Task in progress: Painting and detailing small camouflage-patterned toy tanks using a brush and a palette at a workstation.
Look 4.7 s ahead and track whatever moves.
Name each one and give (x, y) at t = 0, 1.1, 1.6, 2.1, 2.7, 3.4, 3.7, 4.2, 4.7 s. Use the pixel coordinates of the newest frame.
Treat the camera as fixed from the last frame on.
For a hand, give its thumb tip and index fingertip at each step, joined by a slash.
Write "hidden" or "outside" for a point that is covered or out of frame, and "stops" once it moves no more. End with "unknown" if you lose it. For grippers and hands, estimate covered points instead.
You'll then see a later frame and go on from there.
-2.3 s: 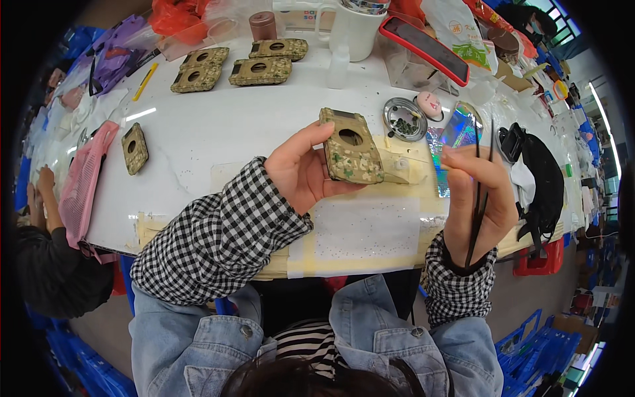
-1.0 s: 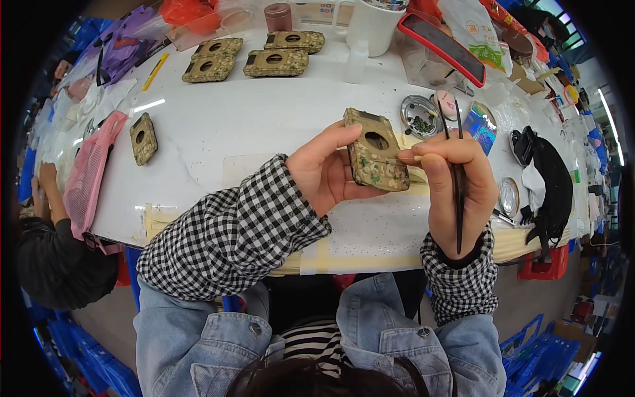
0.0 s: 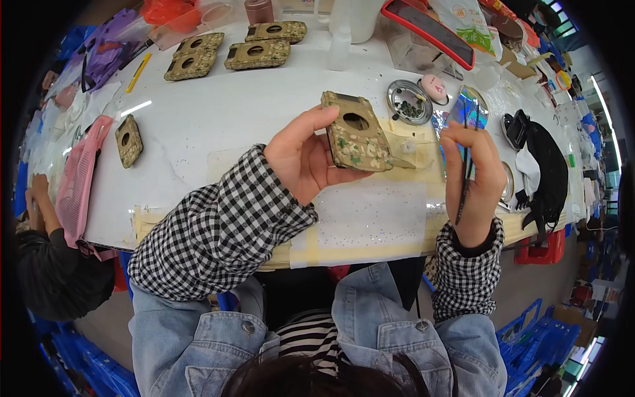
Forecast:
black tweezers: (466, 171) (440, 223) (439, 223) (439, 223) (438, 224) (474, 159) (455, 142) stops
thin wooden applicator stick: (437, 134) (421, 148) stops
right hand: (446, 140)/(454, 137) (418, 226)/(418, 225) unknown

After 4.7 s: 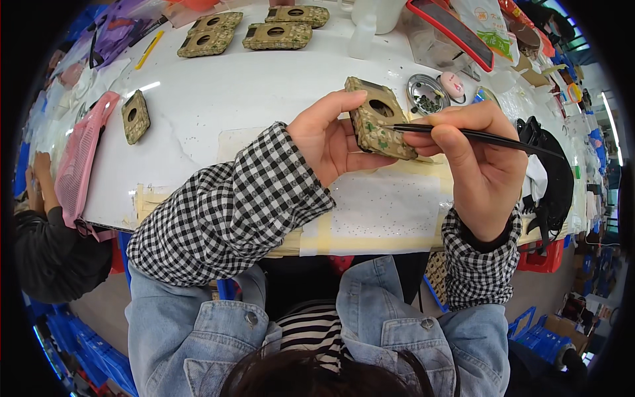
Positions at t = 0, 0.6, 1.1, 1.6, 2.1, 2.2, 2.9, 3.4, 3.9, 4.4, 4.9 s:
black tweezers: (476, 136) (476, 136) (475, 135) (475, 136) (475, 137) (475, 137) (478, 137) (483, 176) (491, 179) (476, 161) (475, 161)
thin wooden applicator stick: (439, 142) (439, 142) (439, 142) (439, 142) (439, 142) (439, 142) (439, 142) (439, 142) (460, 139) (432, 130) (430, 130)
right hand: (437, 130)/(434, 124) (441, 130)/(435, 123) (437, 131)/(435, 123) (435, 131)/(434, 124) (434, 133)/(434, 126) (434, 133)/(434, 126) (458, 128)/(446, 119) (466, 147)/(468, 136) (468, 149)/(477, 144) (450, 131)/(447, 126) (451, 133)/(445, 126)

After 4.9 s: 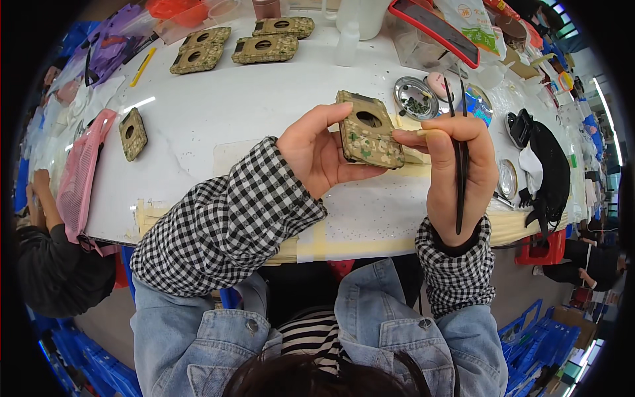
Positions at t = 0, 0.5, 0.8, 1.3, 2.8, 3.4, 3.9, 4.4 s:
black tweezers: (460, 159) (471, 168) (464, 173) (454, 230) (451, 233) (451, 233) (451, 233) (482, 212)
thin wooden applicator stick: (414, 132) (438, 129) (426, 141) hidden hidden hidden hidden hidden
right hand: (435, 133)/(429, 127) (454, 132)/(460, 129) (445, 149)/(454, 126) (435, 230)/(432, 222) (432, 230)/(428, 230) unknown

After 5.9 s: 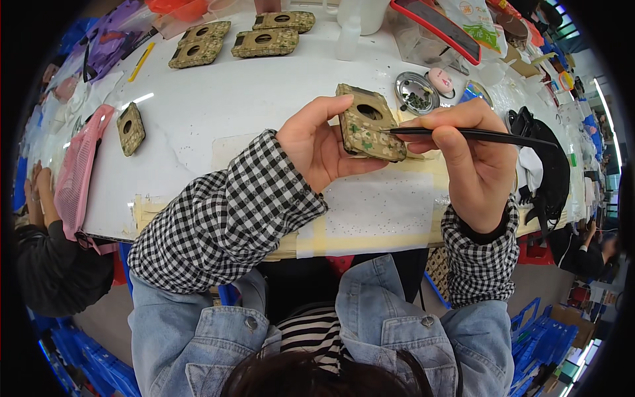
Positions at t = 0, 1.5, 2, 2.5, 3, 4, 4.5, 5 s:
black tweezers: (470, 134) (470, 134) (469, 133) (470, 132) (497, 165) (455, 161) (473, 149) (468, 147)
right hand: (435, 131)/(427, 122) (444, 128)/(430, 120) (435, 128)/(427, 120) (451, 123)/(432, 112) (474, 134)/(470, 124) (434, 135)/(441, 127) (450, 119)/(440, 111) (440, 118)/(430, 111)

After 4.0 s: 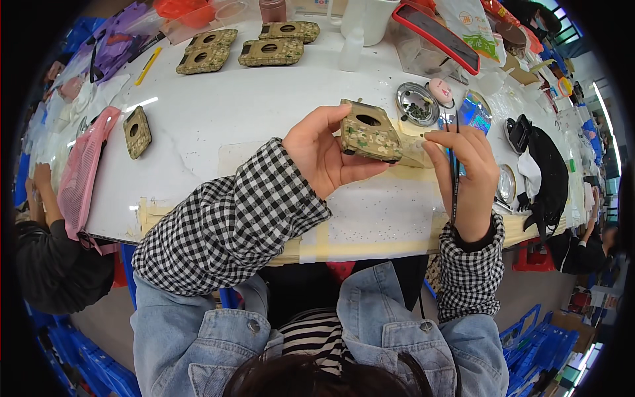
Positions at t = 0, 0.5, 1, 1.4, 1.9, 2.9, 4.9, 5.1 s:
camouflage toy tank hull: (372, 132) (373, 133) (373, 134) (373, 134) (369, 132) (360, 129) hidden (359, 130)
black tweezers: (454, 169) (471, 157) (466, 155) (465, 155) (457, 163) (470, 217) (464, 223) (463, 223)
right hand: (434, 144)/(441, 136) (448, 129)/(439, 121) (440, 127)/(430, 121) (442, 126)/(432, 120) (440, 138)/(444, 131) (456, 211)/(451, 213) (446, 220)/(441, 221) (445, 221)/(441, 221)

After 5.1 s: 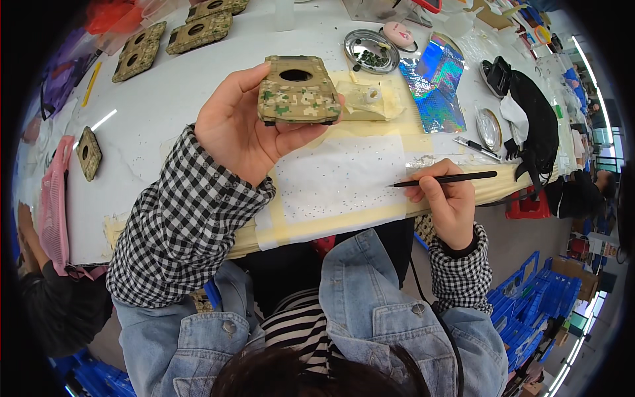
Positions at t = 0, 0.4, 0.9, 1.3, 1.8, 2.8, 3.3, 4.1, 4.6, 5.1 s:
camouflage toy tank hull: (298, 90) (298, 90) (297, 90) (298, 90) (299, 90) hidden hidden hidden (306, 92) (313, 95)
black tweezers: (443, 180) (443, 179) (443, 178) (443, 179) (442, 179) (442, 180) (443, 180) (447, 172) (477, 133) (447, 83)
right hand: (422, 179)/(417, 180) (423, 178)/(417, 180) (422, 179)/(416, 180) (422, 179)/(417, 181) (421, 179)/(416, 181) (422, 179)/(417, 181) (423, 179)/(418, 182) (433, 168)/(426, 173) (463, 125)/(445, 122) (421, 73)/(395, 75)

